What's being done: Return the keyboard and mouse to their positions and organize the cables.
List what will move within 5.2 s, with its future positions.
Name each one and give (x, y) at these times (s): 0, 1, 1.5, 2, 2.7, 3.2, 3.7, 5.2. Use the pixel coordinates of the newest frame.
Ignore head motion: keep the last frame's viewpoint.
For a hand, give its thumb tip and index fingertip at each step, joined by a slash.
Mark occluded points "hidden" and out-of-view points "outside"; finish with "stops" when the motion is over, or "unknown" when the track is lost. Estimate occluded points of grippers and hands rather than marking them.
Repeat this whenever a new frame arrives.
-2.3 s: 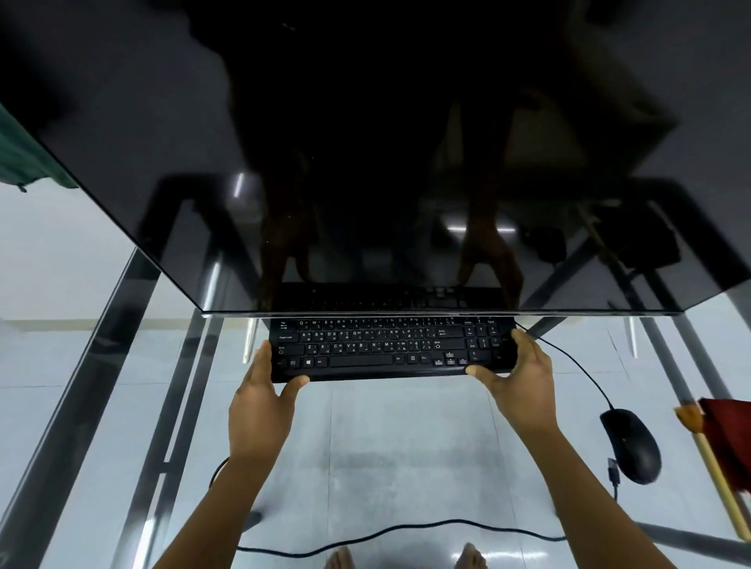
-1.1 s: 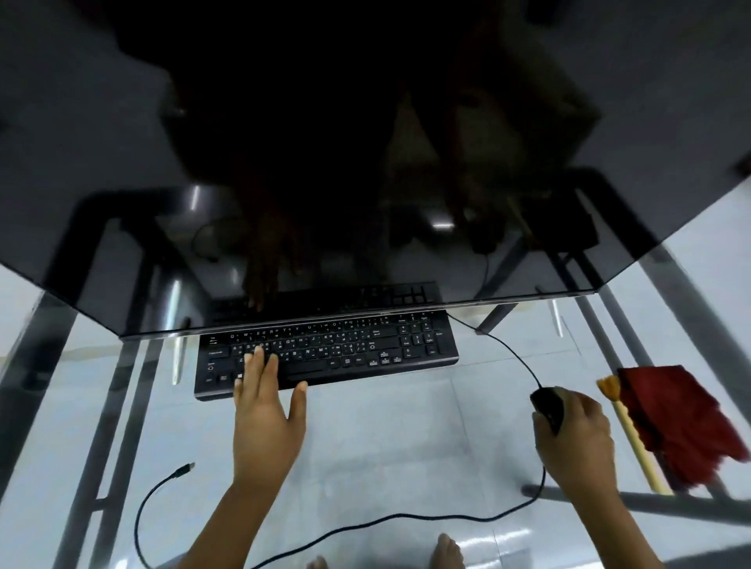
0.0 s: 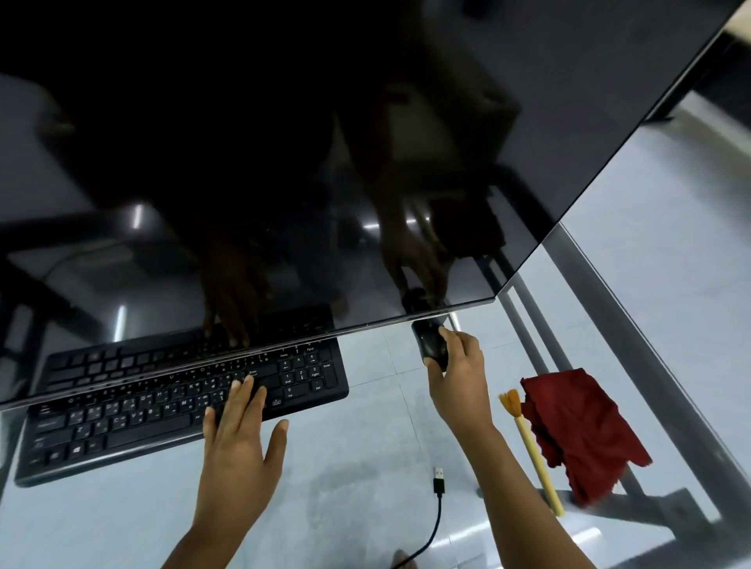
black USB cable: (432, 534) outside outside outside hidden hidden hidden hidden
left hand: (283, 423)/(263, 391) outside outside outside unknown
right hand: (431, 359)/(443, 329) (66, 568)/(56, 524) outside outside unknown

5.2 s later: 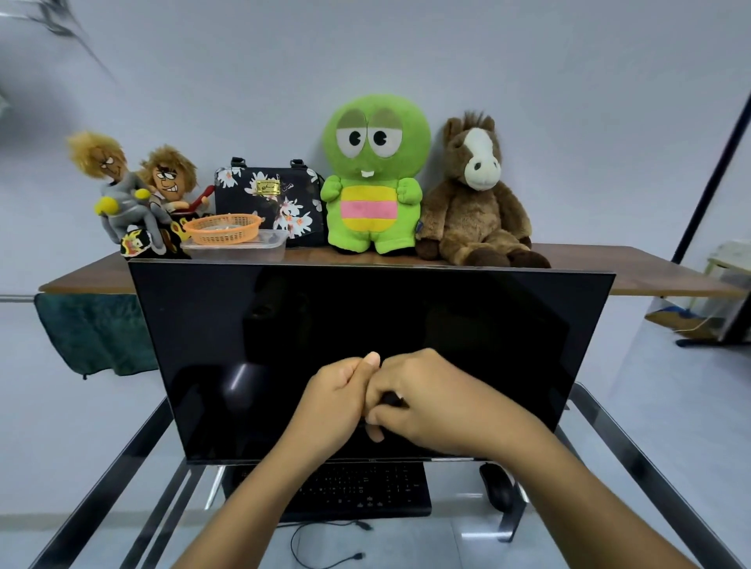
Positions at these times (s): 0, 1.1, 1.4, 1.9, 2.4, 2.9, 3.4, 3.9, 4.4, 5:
black USB cable: (390, 402) (403, 381) (400, 395) (395, 399) (424, 405) (472, 449) (474, 502) (461, 497) (459, 490) (458, 470)
left hand: (378, 351)/(382, 398) (379, 345)/(394, 385) (380, 344)/(391, 383) (380, 346)/(389, 385) (432, 398)/(436, 388) (455, 424)/(462, 441) (458, 495)/(444, 514) (446, 526)/(431, 504) (429, 540)/(433, 505) (449, 511)/(433, 488)
right hand: (366, 412)/(369, 420) (397, 344)/(401, 357) (392, 359)/(395, 384) (392, 384)/(390, 408) (434, 376)/(415, 404) (472, 435)/(458, 428) (476, 501)/(482, 517) (468, 508)/(468, 500) (462, 511)/(466, 495) (465, 487)/(469, 470)

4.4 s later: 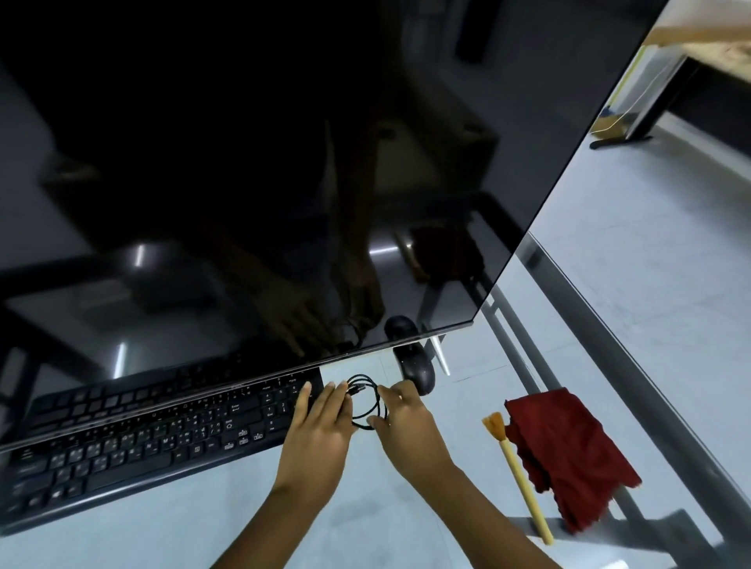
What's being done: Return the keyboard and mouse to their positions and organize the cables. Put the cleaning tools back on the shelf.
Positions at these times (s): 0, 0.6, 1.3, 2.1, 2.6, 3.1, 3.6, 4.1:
black USB cable: (363, 401) (358, 380) (384, 387) (384, 387) hidden hidden hidden hidden
small yellow-handled brush: (519, 476) (519, 476) (539, 486) outside outside outside outside outside
red cleaning cloth: (569, 454) (569, 454) (571, 455) outside outside outside outside outside
left hand: (334, 448)/(337, 407) (354, 420)/(334, 389) (519, 438)/(501, 425) (683, 254)/(666, 268) outside outside outside/(528, 16) outside
right hand: (371, 413)/(377, 389) (373, 386)/(379, 361) (571, 418)/(591, 409) outside outside outside outside outside

